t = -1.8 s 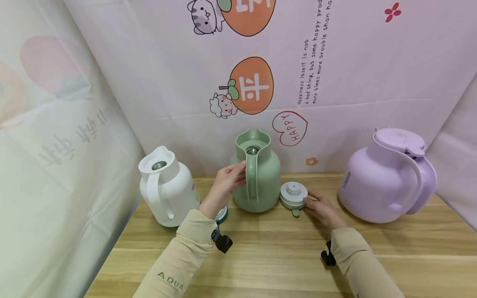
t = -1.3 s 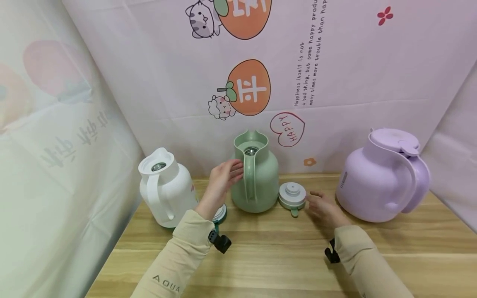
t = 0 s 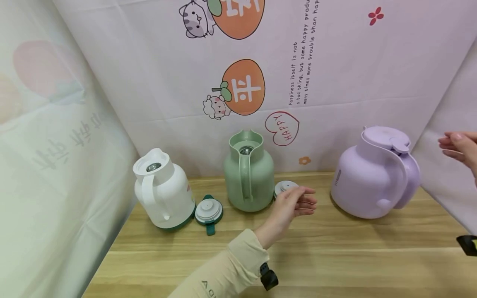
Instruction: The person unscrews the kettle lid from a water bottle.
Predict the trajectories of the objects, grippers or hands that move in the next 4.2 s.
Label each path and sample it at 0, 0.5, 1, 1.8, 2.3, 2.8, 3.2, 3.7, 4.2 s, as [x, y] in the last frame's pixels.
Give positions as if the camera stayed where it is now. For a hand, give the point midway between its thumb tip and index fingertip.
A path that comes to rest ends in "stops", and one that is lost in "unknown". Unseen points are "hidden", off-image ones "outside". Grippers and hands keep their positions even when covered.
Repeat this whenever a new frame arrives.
purple thermos kettle: [373, 177] [373, 177] [373, 177] [373, 176] [369, 175] [367, 177] [367, 179] [359, 180] [349, 179]
purple kettle lid: [386, 138] [386, 138] [386, 138] [386, 138] [384, 138] [382, 139] [380, 140] [370, 140] [356, 141]
left hand: [316, 188] [360, 187] [383, 180] [404, 179] unknown
right hand: [451, 135] [422, 134] [408, 137] [405, 139] [401, 138] [396, 138] [392, 140] [381, 140] [366, 140]

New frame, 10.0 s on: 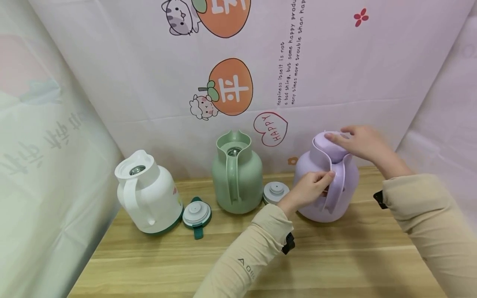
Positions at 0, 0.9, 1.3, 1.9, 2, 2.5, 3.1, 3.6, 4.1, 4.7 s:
right hand: [340, 133] [336, 141] [332, 140] [336, 141] [336, 137] [334, 140] [336, 137] [334, 140] [336, 138] [340, 139]

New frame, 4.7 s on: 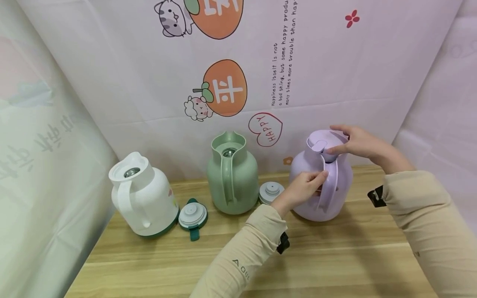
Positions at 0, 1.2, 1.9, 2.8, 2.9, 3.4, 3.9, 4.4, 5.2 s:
right hand: [334, 138] [333, 139] [331, 136] [340, 141] [342, 140] [348, 140] [338, 139] [347, 140] [331, 139]

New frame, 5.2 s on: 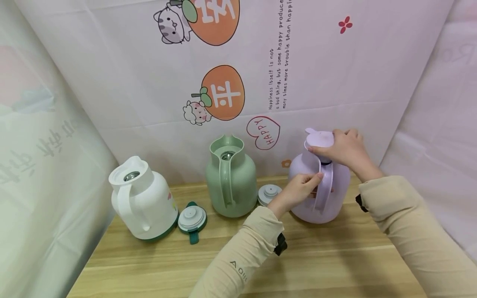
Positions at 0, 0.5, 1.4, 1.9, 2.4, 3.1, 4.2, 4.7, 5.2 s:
purple kettle lid: [323, 142] [322, 142] [322, 142] [323, 142] [323, 142] [321, 142] [338, 135] [351, 134] hidden
right hand: [327, 141] [326, 140] [327, 138] [332, 139] [334, 135] [324, 138] [348, 121] [364, 123] unknown

